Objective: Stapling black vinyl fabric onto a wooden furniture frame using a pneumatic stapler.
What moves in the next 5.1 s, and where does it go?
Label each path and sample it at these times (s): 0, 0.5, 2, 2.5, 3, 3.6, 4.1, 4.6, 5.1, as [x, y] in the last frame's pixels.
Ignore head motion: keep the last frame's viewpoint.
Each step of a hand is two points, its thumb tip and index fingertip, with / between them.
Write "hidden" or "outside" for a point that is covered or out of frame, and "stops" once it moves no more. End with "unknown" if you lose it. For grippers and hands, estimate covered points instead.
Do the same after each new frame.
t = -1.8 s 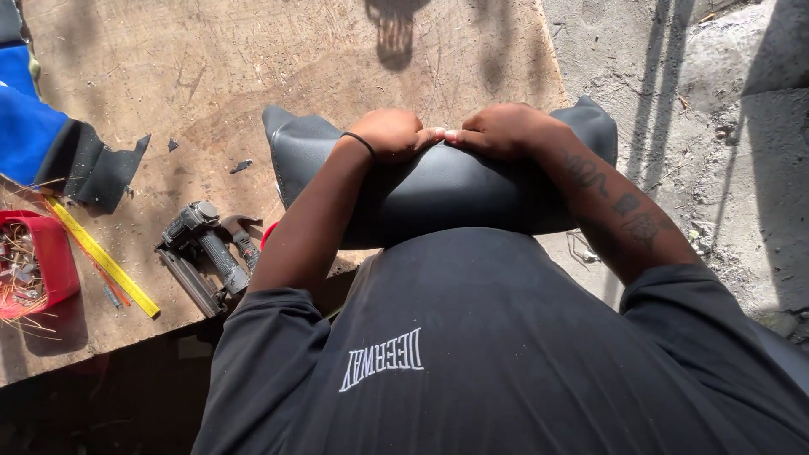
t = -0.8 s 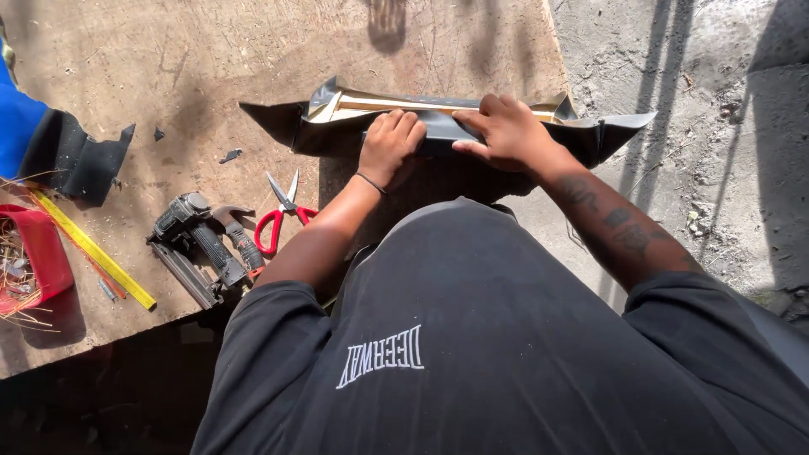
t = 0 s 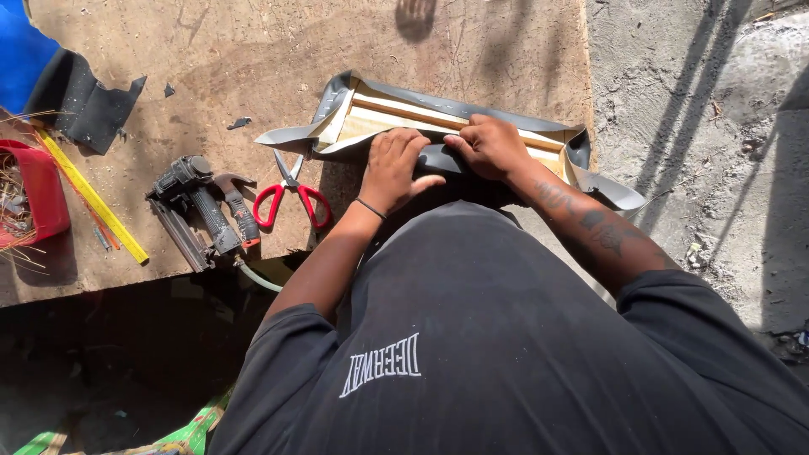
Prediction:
wooden frame covered in black vinyl: [453, 139] [449, 129] [458, 153] [459, 151] [461, 154] [478, 148] [478, 148] [456, 152] [425, 150]
pneumatic stapler: [192, 212] [192, 212] [239, 239] [395, 212] [412, 215] [468, 222] [464, 228] [205, 217] [207, 206]
left hand: [440, 181]/[427, 142] [417, 92]/[404, 95] [269, 277]/[270, 261] [400, 229]/[403, 249] [420, 232]/[420, 235] [469, 243]/[467, 251] [462, 255]/[455, 268] [238, 227]/[218, 224] [314, 162]/[250, 120]
right hand: [445, 140]/[472, 150] [450, 101]/[483, 116] [437, 162]/[450, 165] [435, 156]/[449, 162] [447, 152]/[430, 137] [510, 125]/[515, 123] [514, 105]/[517, 108] [419, 198]/[405, 148] [424, 165]/[416, 126]

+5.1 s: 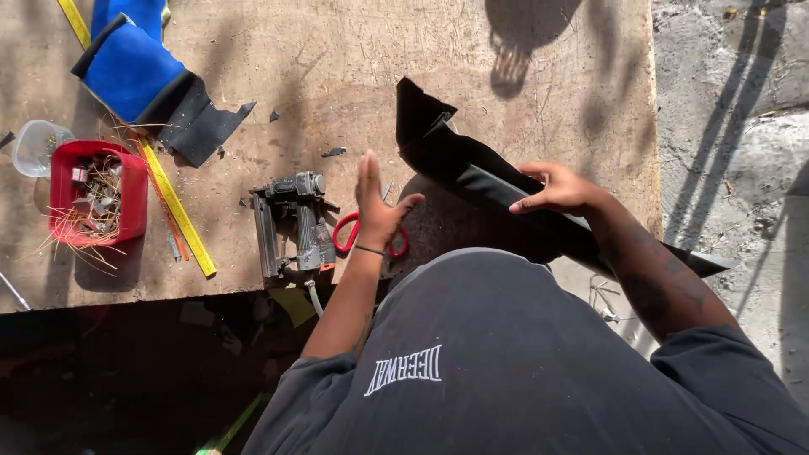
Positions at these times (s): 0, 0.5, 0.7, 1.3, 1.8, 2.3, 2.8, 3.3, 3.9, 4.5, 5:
wooden frame covered in black vinyl: [521, 196] [535, 197] [537, 199] [524, 193] [503, 194] [510, 201] [547, 207] [549, 222] [551, 241] [539, 252] [535, 256]
pneumatic stapler: [291, 227] [291, 227] [291, 227] [291, 227] [291, 227] [291, 227] [291, 227] [294, 232] [317, 206] [409, 177] [409, 197]
left hand: [424, 196]/[371, 153] [434, 130]/[432, 124] [422, 126]/[424, 136] [431, 109]/[435, 120] [421, 115]/[426, 99] [419, 132]/[418, 120] [451, 155]/[446, 140] [343, 211]/[299, 201] [329, 227]/[328, 230] [411, 193]/[399, 194] [417, 221]/[411, 225]
right hand: [520, 209]/[511, 174] [512, 201]/[500, 170] [505, 205]/[495, 169] [450, 115]/[464, 141] [444, 127]/[456, 150] [444, 139]/[451, 156] [466, 171]/[472, 179] stops

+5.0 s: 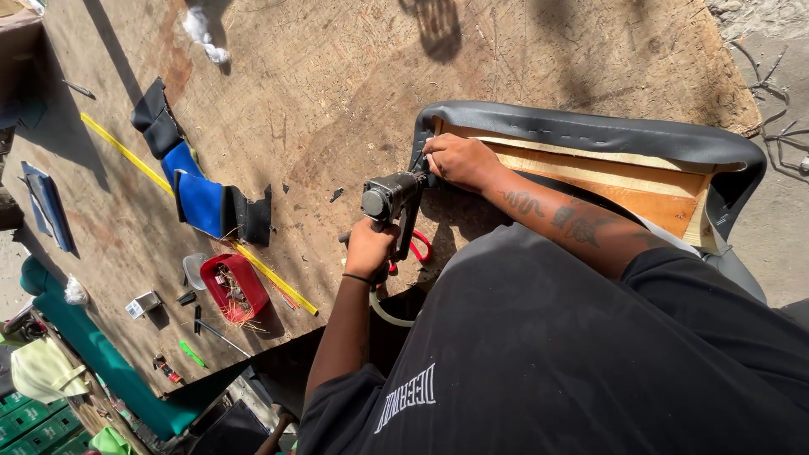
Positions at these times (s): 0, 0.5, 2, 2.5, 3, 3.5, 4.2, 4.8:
wooden frame covered in black vinyl: [590, 177] [587, 171] [570, 164] [558, 155] [567, 152] [579, 165] [582, 110] [581, 69]
pneumatic stapler: [392, 209] [399, 212] [442, 230] [470, 228] [376, 271] [326, 254] stops
left hand: [403, 233]/[400, 238] [412, 231]/[411, 242] [457, 254]/[455, 259] [487, 251]/[482, 257] [403, 283]/[391, 272] [339, 252]/[323, 245] [410, 134]/[391, 111] [398, 61]/[392, 60]
right hand: [427, 155]/[444, 165] [423, 154]/[443, 155] [424, 156]/[440, 149] [429, 154]/[443, 150] [483, 155]/[490, 150] [755, 249]/[794, 213] [772, 162]/[808, 151] outside

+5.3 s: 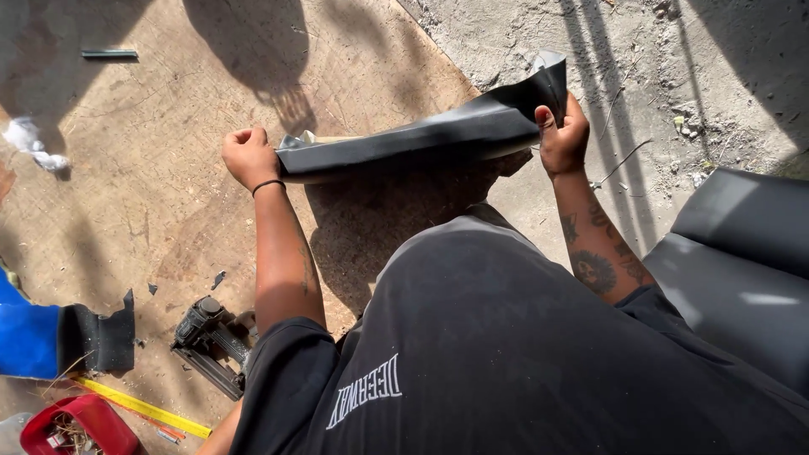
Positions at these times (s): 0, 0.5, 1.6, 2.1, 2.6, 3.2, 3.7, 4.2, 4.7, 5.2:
wooden frame covered in black vinyl: [417, 139] [420, 146] [386, 153] [339, 181] [324, 188] [317, 194] [315, 194] [317, 194] [319, 198] [313, 191]
pneumatic stapler: [211, 344] [211, 344] [211, 344] [217, 349] [208, 344] [339, 306] [429, 237] [432, 234] [421, 253] [395, 279]
left hand: [260, 132]/[256, 136] [262, 137]/[259, 139] [245, 184]/[236, 174] [255, 328]/[242, 332] [247, 341]/[231, 356] [364, 304]/[359, 312] [441, 258]/[439, 264] [445, 254]/[451, 263] [443, 264]/[442, 274] [415, 285]/[414, 301]
right hand: [535, 102]/[541, 98] [549, 96]/[547, 108] [488, 158]/[479, 154] [428, 187]/[430, 177] [416, 192]/[422, 182] [419, 190]/[425, 184] [421, 187]/[424, 184] [424, 186]/[426, 183] [425, 185]/[434, 141] [400, 190]/[413, 189]

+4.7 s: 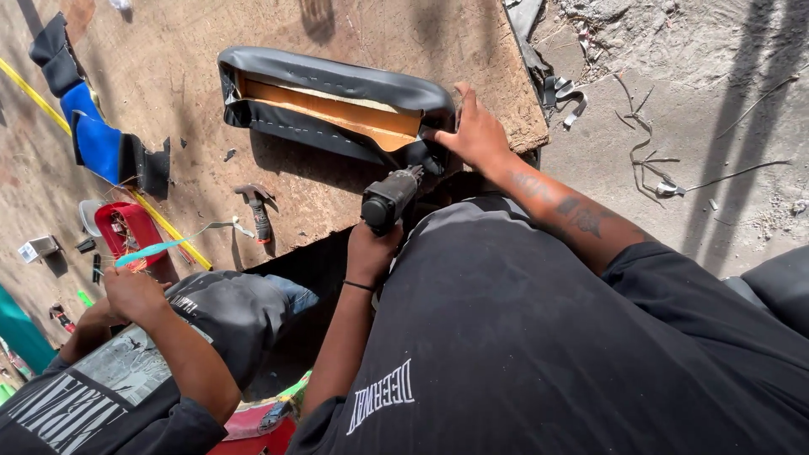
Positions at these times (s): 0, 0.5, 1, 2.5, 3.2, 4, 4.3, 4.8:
pneumatic stapler: [389, 205] [356, 218] [354, 177] [402, 185] [391, 203] [361, 223] [294, 236] [241, 207]
left hand: [399, 224]/[397, 232] [372, 232]/[366, 245] [365, 197]/[357, 207] [409, 211]/[402, 217] [400, 224]/[394, 236] [377, 239]/[371, 251] [321, 246]/[312, 241] [277, 198]/[245, 191]
right hand: [425, 135]/[456, 89] [396, 133]/[411, 136] [403, 129]/[414, 136] [410, 121]/[401, 93] [415, 112]/[404, 92] [405, 122]/[419, 59] [444, 147]/[466, 101] [525, 257]/[530, 248]

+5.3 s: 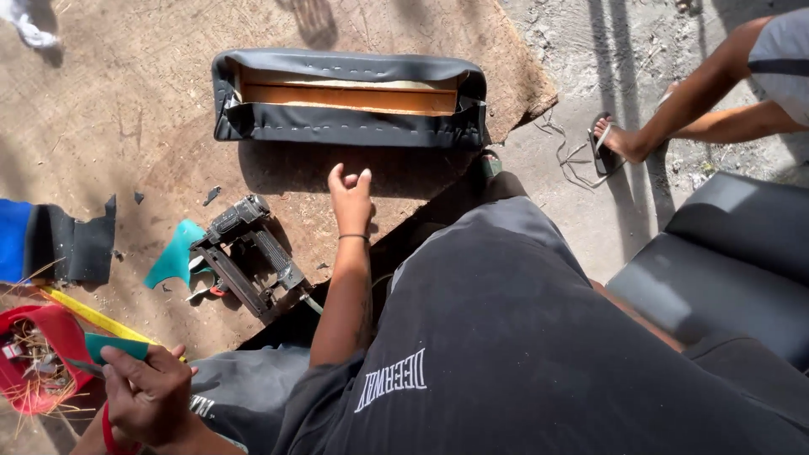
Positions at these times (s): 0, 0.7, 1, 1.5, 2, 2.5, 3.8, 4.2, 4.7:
wooden frame covered in black vinyl: [350, 99] [355, 125] [359, 88] [392, 59] [403, 58] [425, 46] [431, 31] [426, 39] [416, 43]
left hand: [373, 170]/[342, 163] [370, 136]/[339, 166] [373, 97]/[367, 97] [388, 89]/[390, 86] [404, 88]/[421, 105] [452, 96]/[460, 131] [472, 95]/[473, 118] [465, 98]/[466, 122] [450, 110]/[455, 131]
right hand: [556, 264]/[553, 256] [564, 101]/[556, 92] [524, 65]/[461, 65] [460, 157]/[452, 91] [473, 99]/[458, 72] [478, 104]/[480, 52] [470, 80]/[461, 33] [526, 7]/outside [454, 101]/[437, 56]

